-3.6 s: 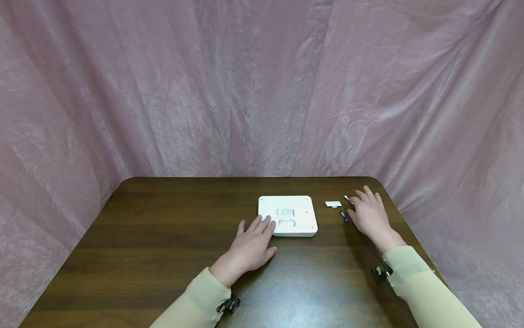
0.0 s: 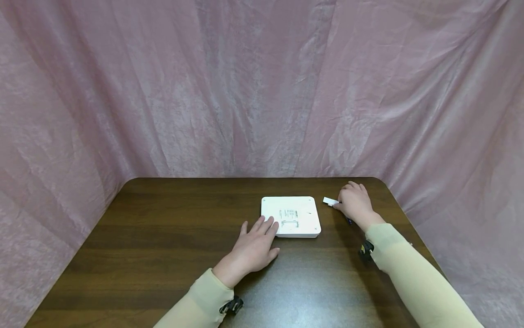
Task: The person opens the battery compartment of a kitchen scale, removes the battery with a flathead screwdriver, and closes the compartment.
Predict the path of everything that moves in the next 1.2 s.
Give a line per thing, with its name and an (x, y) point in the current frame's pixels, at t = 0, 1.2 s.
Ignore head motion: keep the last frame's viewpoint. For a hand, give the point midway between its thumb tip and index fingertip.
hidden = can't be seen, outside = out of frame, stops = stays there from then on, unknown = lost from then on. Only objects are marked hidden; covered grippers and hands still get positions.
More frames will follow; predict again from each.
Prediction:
small white battery cover: (331, 201) (303, 215)
right hand: (334, 206) (313, 215)

